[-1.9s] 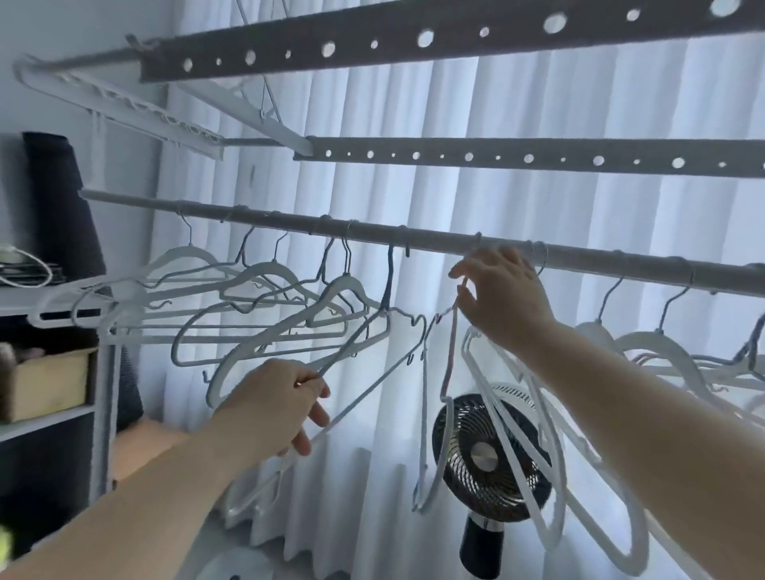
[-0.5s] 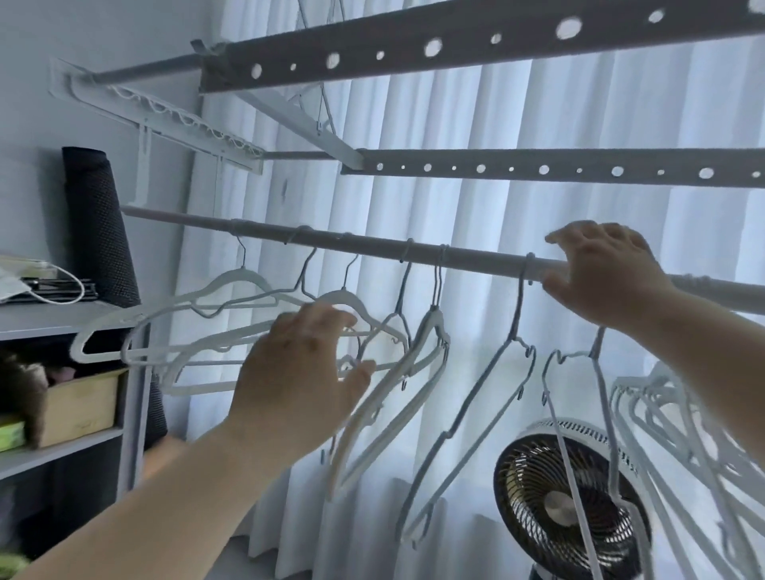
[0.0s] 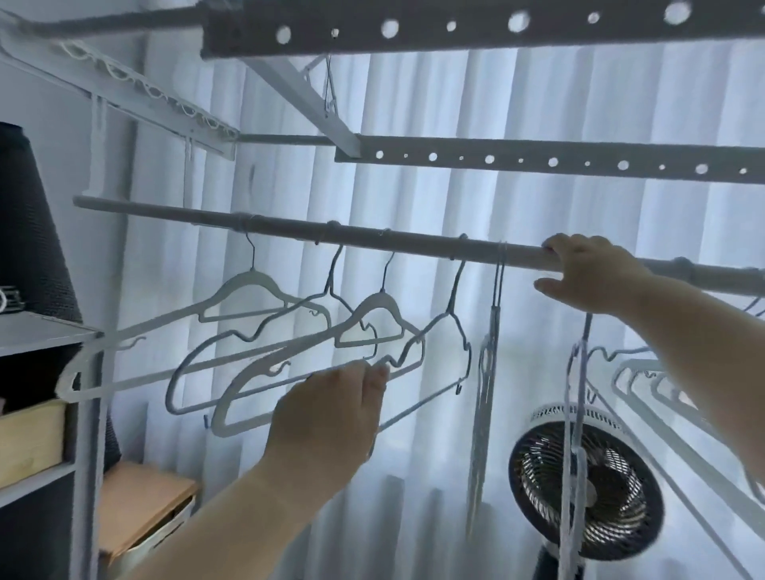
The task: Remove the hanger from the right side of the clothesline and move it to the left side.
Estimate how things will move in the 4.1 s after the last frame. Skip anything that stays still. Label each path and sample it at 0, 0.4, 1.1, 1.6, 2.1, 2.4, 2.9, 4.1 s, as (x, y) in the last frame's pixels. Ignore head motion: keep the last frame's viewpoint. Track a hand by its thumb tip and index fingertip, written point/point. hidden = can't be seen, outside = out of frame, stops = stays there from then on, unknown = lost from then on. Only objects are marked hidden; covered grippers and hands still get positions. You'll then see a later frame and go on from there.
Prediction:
gray wire hanger: (412, 377) (439, 350) (342, 432) (220, 576) outside outside (284, 517) (413, 386)
left hand: (379, 354)/(382, 393) (382, 304)/(397, 328) (233, 395)/(238, 430) outside outside outside (288, 474)/(320, 463) (432, 315)/(449, 315)
right hand: (532, 277)/(542, 245) (537, 286)/(549, 248) (396, 318)/(373, 287) (307, 388)/(302, 401) (204, 403)/(185, 413) (235, 361)/(227, 405) (452, 378)/(445, 352) (524, 266)/(507, 242)

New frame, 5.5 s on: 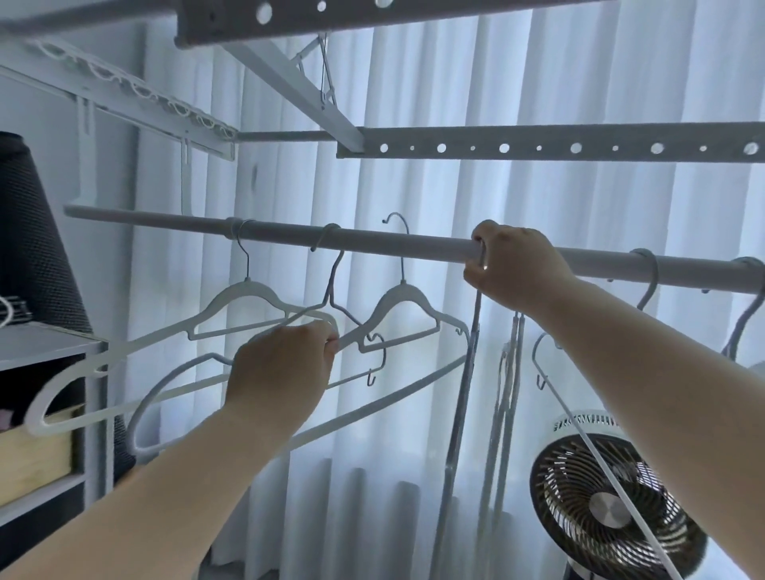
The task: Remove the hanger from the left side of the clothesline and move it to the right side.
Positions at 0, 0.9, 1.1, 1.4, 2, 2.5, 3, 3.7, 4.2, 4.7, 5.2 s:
gray wire hanger: (460, 419) (423, 424) stops
white plastic hanger: (371, 365) (332, 546) outside outside hidden outside (247, 468) (337, 386) stops
gray wire hanger: (263, 365) (263, 365) (263, 365) (263, 365) (263, 365) (263, 365) (263, 365) (263, 365) (263, 365) (260, 363) (279, 330)
left hand: (329, 322)/(335, 333) (234, 560)/(228, 556) outside outside unknown
right hand: (473, 256)/(477, 246) (346, 357)/(341, 317) (326, 360)/(335, 390) (157, 438)/(161, 471) outside (223, 438)/(192, 484) (464, 284)/(473, 249) (466, 271)/(463, 221) (434, 254)/(449, 220) (392, 246)/(401, 231) (397, 254)/(404, 233)

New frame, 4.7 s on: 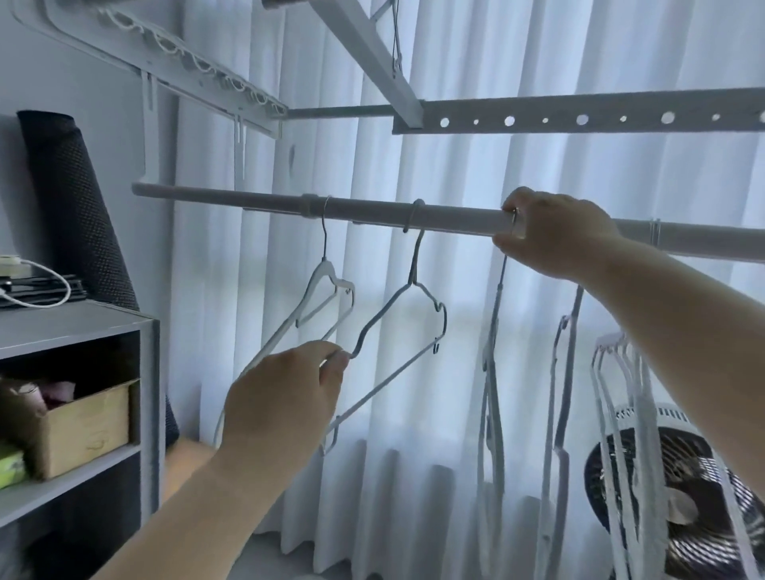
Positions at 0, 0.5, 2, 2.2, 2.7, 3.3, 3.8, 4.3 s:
gray wire hanger: (377, 347) (388, 313) outside hidden outside (289, 405) (374, 358) (389, 373)
left hand: (338, 332)/(346, 328) (323, 289)/(337, 294) outside unknown
right hand: (502, 224)/(507, 208) (507, 233)/(510, 210) (147, 435)/(136, 477) outside (245, 356)/(223, 361) (519, 237)/(521, 205) (522, 231)/(527, 198) (521, 233)/(526, 200)

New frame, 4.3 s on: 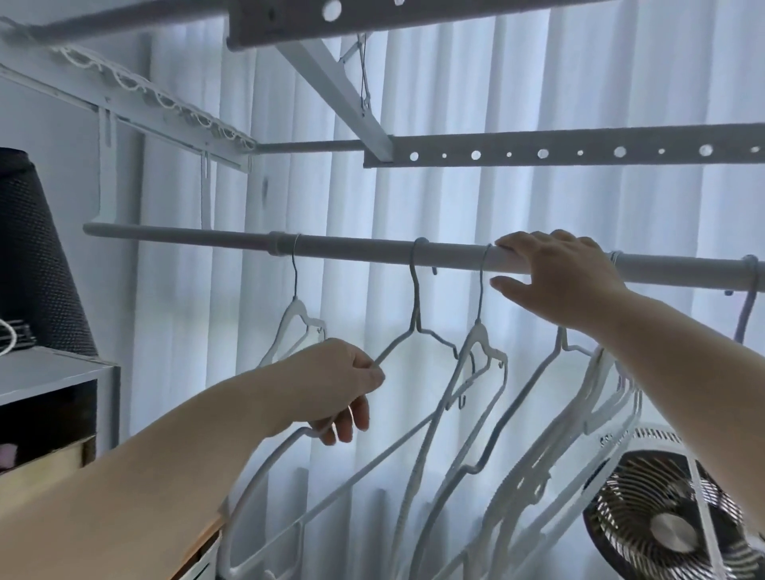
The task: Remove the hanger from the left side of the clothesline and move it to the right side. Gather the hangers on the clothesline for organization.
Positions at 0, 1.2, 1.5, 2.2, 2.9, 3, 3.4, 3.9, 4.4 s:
white plastic hanger: (452, 419) (452, 419) (452, 419) (452, 419) (540, 452) (551, 456) hidden hidden hidden
gray wire hanger: (365, 419) (389, 407) (406, 405) (494, 437) (517, 451) (523, 446) hidden hidden hidden
white plastic hanger: (293, 335) (327, 394) (387, 406) (484, 441) (508, 448) (510, 448) hidden hidden hidden
left hand: (384, 369)/(386, 391) (357, 285)/(367, 245) (416, 274)/(413, 260) (457, 282)/(453, 282) (505, 308)/(520, 301) (512, 308)/(527, 304) (594, 316)/(610, 314) (751, 330)/(747, 321) outside
right hand: (488, 268)/(491, 235) (520, 269)/(546, 258) (521, 272)/(549, 255) (542, 279)/(564, 254) (623, 277)/(639, 228) (709, 260)/(707, 233) outside outside outside

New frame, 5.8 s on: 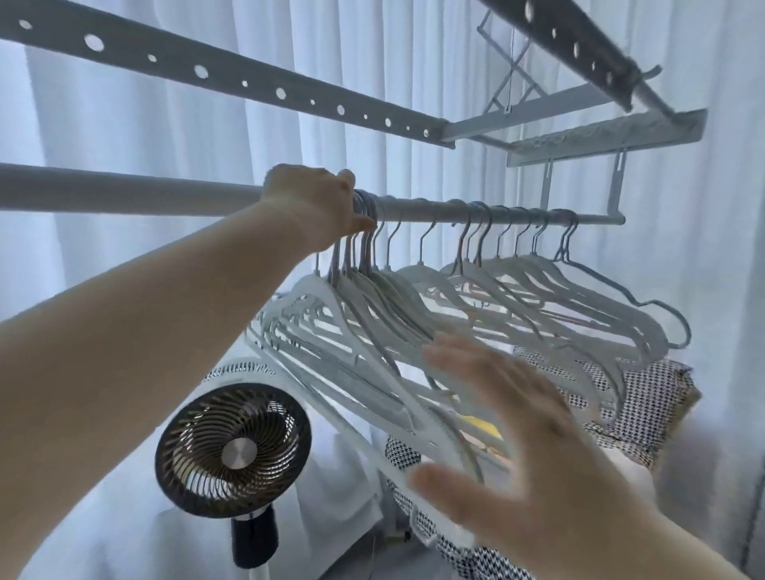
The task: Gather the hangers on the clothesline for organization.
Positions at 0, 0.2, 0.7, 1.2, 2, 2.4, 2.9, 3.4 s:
bunch of white and gray hangers: (442, 353) (462, 341) (518, 322) (568, 300) (613, 291) (637, 285) (624, 294) (633, 299)
left hand: (376, 209)/(336, 178) (414, 212)/(375, 180) (475, 219)/(438, 193) (529, 220)/(497, 196) (571, 223)/(541, 200) (572, 222)/(541, 203) (569, 221)/(539, 203) (562, 223)/(532, 208)
right hand: (378, 497)/(375, 362) (432, 458)/(449, 383) (551, 369)/(537, 339) (615, 325)/(595, 307) (651, 305)/(627, 295) (663, 299)/(635, 290) (685, 291)/(661, 280) (642, 306)/(645, 296)

